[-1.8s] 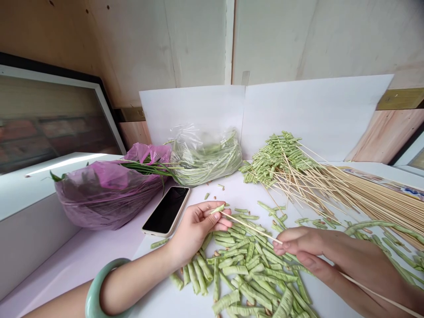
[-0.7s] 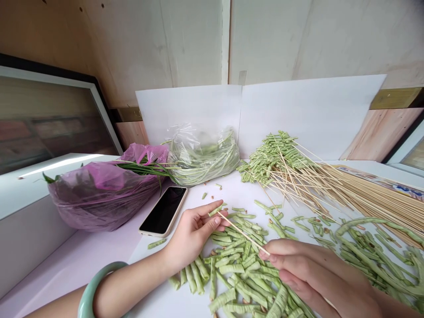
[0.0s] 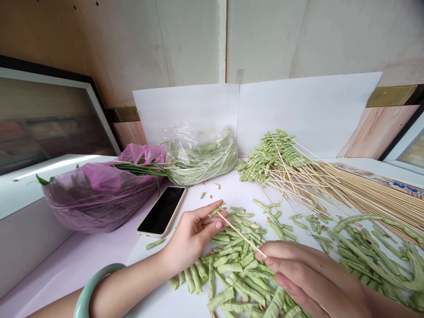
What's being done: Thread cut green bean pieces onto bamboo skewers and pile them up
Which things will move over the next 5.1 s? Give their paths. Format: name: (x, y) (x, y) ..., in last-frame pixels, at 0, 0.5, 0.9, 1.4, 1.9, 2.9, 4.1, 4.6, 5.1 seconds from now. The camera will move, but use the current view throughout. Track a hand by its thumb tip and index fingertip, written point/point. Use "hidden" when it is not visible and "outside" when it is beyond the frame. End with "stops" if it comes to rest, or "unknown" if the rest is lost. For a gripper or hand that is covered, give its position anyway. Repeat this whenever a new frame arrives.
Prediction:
bamboo skewer: (277, 266) (277, 267) (280, 256) (296, 221) (297, 214) (291, 213) (291, 217) (292, 220) (291, 221)
cut green bean piece: (216, 211) (217, 211) (215, 209) (232, 194) (229, 195) (221, 214) (218, 214) stops
left hand: (229, 223)/(226, 200) (229, 227)/(228, 203) (222, 216)/(220, 194) (219, 235)/(225, 238) (221, 211)/(216, 215) (224, 216)/(214, 213) (223, 218)/(213, 217) (224, 220)/(214, 219) (223, 222)/(213, 222)
right hand: (285, 276)/(268, 273) (287, 275)/(267, 276) (285, 264)/(271, 264) (305, 210)/(286, 223) (311, 202)/(294, 215) (285, 198)/(282, 213) (283, 203)/(280, 217) (283, 205)/(280, 220) (283, 207)/(279, 223)

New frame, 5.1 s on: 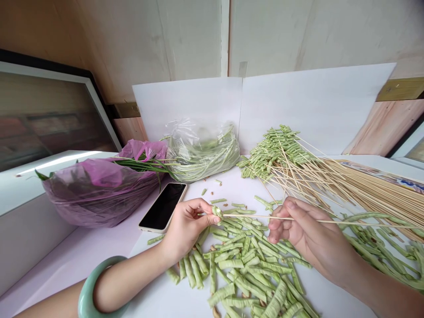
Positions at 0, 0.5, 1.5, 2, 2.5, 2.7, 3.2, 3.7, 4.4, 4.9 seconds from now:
bamboo skewer: (295, 219) (296, 221) (292, 217) (293, 221) (295, 227) (295, 230) (296, 237) (305, 209) (295, 212) (292, 219)
cut green bean piece: (219, 213) (219, 213) (219, 212) (220, 214) (222, 216) (224, 220) (228, 229) (248, 196) (243, 203) (238, 210)
cut green bean piece: (215, 210) (215, 210) (216, 209) (216, 212) (218, 214) (220, 218) (224, 226) (243, 196) (239, 202) (234, 208)
left hand: (224, 219)/(214, 218) (224, 217)/(214, 217) (224, 218)/(215, 217) (226, 221)/(216, 222) (228, 225)/(218, 224) (229, 229)/(220, 228) (232, 236)/(223, 235) (208, 218)/(212, 214) (199, 230)/(201, 234) (222, 211)/(218, 207)
right hand: (287, 204)/(282, 220) (286, 205)/(281, 222) (281, 203)/(279, 219) (284, 204)/(282, 222) (282, 210)/(278, 228) (278, 213)/(275, 233) (276, 221)/(273, 244) (298, 192)/(288, 206) (291, 197)/(281, 210) (291, 203)/(282, 220)

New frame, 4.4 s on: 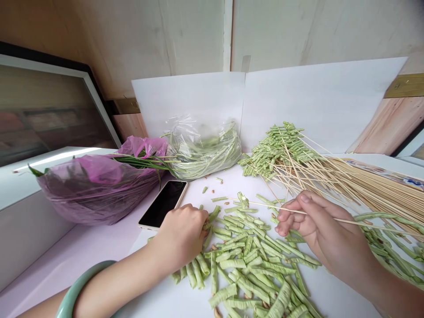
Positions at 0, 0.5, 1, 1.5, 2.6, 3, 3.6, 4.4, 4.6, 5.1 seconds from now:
bamboo skewer: (301, 212) (298, 220) (298, 224) (298, 238) (298, 216) (298, 222) (298, 222) (298, 233) (299, 226) (303, 215)
cut green bean piece: (246, 202) (241, 209) (240, 212) (231, 227) (245, 204) (242, 212) (243, 212) (235, 223) (240, 217) (248, 206)
cut green bean piece: (241, 201) (237, 208) (236, 211) (228, 223) (241, 204) (238, 211) (238, 211) (231, 221) (236, 216) (243, 206)
cut green bean piece: hidden (217, 208) (217, 206) (224, 220) (238, 204) (235, 211) (235, 210) (228, 220) (232, 216) (240, 206)
cut green bean piece: hidden hidden hidden hidden hidden (218, 210) (218, 207) (223, 217) (228, 215) (236, 205)
left hand: (200, 229)/(201, 232) (223, 209)/(219, 206) (225, 212)/(217, 204) (232, 228)/(225, 220) (216, 207)/(217, 210) (227, 204)/(221, 205) (226, 207)/(221, 203) (232, 225)/(226, 216) (226, 212)/(223, 205) (205, 234)/(206, 239)
right hand: (297, 196)/(286, 210) (297, 203)/(287, 221) (302, 209)/(292, 228) (288, 217)/(281, 241) (307, 200)/(294, 214) (303, 203)/(293, 226) (304, 203)/(293, 224) (294, 216)/(286, 239) (299, 207)/(291, 230) (310, 201)/(299, 218)

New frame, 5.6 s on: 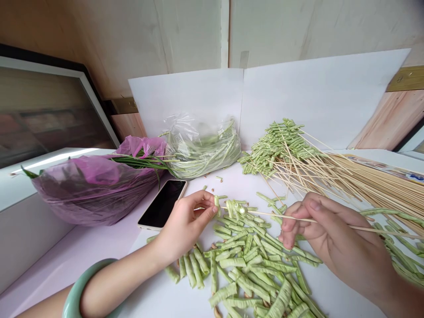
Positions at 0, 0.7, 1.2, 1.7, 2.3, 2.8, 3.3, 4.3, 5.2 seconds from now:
bamboo skewer: (299, 219) (300, 220) (298, 228) (299, 222) (305, 203) (306, 204) (303, 205) (295, 218) (292, 212)
cut green bean piece: (242, 211) (242, 212) (237, 217) (238, 218) (250, 198) (250, 199) (248, 202) (239, 213) (240, 209)
cut green bean piece: (238, 210) (238, 211) (233, 217) (234, 218) (245, 197) (245, 198) (244, 201) (235, 213) (236, 207)
cut green bean piece: (234, 210) (234, 211) (229, 217) (230, 220) (241, 200) (241, 201) (240, 203) (231, 215) (232, 210)
cut green bean piece: (230, 208) (230, 210) (225, 216) (225, 219) (237, 199) (237, 200) (236, 202) (226, 214) (228, 207)
cut green bean piece: (217, 203) (218, 204) (220, 211) (220, 214) (233, 199) (232, 200) (231, 203) (222, 212) (223, 206)
left hand: (220, 207)/(219, 210) (224, 209)/(220, 213) (226, 217)/(222, 217) (228, 219)/(222, 220) (216, 218)/(223, 217) (215, 231)/(231, 235) (220, 210)/(218, 210) (230, 220)/(214, 213) (231, 215)/(222, 214)
right hand: (309, 204)/(298, 223) (309, 206)/(298, 226) (299, 211)/(290, 232) (288, 203)/(285, 224) (294, 190)/(294, 198) (292, 192)/(293, 200) (292, 189)/(292, 202) (288, 201)/(283, 219) (281, 198)/(284, 208)

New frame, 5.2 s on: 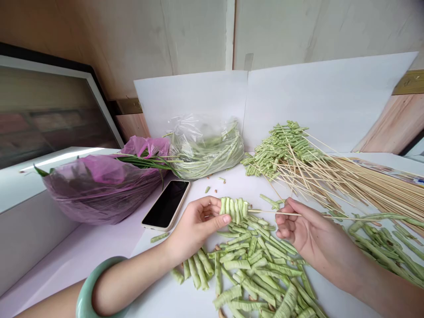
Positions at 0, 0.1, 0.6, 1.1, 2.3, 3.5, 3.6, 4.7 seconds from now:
bamboo skewer: (298, 215) (298, 214) (279, 187) (262, 208) (255, 229) (249, 234) (250, 234) (256, 226)
cut green bean piece: (245, 210) (245, 210) (229, 194) (214, 192) (209, 195) (216, 205) (217, 205) (220, 205)
cut green bean piece: (240, 208) (240, 208) (224, 195) (210, 191) (206, 193) (213, 201) stops
cut green bean piece: (237, 211) (236, 211) (221, 197) (207, 191) (203, 193) (211, 201) stops
cut green bean piece: (233, 208) (232, 208) (217, 196) (204, 189) (201, 190) (208, 198) stops
cut green bean piece: (228, 208) (228, 208) (213, 194) (200, 187) (198, 189) (206, 195) stops
cut green bean piece: (223, 206) (223, 206) (209, 193) (198, 184) (196, 185) (204, 191) (204, 191) (200, 197)
left hand: (236, 217)/(227, 215) (236, 215)/(230, 219) (219, 198)/(218, 208) (201, 184)/(207, 192) (197, 179)/(206, 190) (205, 190)/(213, 208) (206, 191)/(214, 209) (214, 195)/(216, 205)
right hand: (287, 201)/(290, 210) (285, 201)/(287, 210) (329, 167)/(323, 176) (290, 217)/(276, 212) (277, 242)/(254, 232) (285, 253)/(253, 242) (285, 254)/(252, 242) unknown

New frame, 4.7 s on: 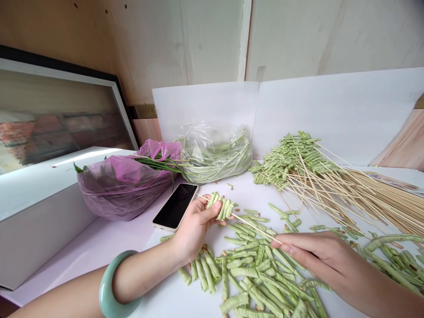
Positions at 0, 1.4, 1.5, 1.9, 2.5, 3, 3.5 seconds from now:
bamboo skewer: (266, 234) (269, 235) (269, 233) (282, 205) (279, 211) stops
cut green bean piece: (230, 210) (231, 211) (231, 209) (252, 178) (248, 184) stops
cut green bean piece: (225, 208) (227, 208) (227, 207) (249, 175) (244, 180) stops
cut green bean piece: (221, 208) (222, 207) (223, 205) (244, 172) (239, 178) stops
cut green bean piece: (218, 204) (217, 204) (218, 202) (240, 169) (235, 175) stops
cut green bean piece: (215, 201) (212, 202) (213, 200) (236, 167) (231, 173) stops
cut green bean piece: (211, 201) (208, 201) (209, 199) (233, 164) (228, 170) stops
left hand: (224, 200)/(227, 210) (231, 206)/(218, 187) (230, 203)/(217, 185) (198, 197)/(196, 180) (192, 202)/(187, 186) (185, 186)/(183, 179) (167, 200)/(173, 204)

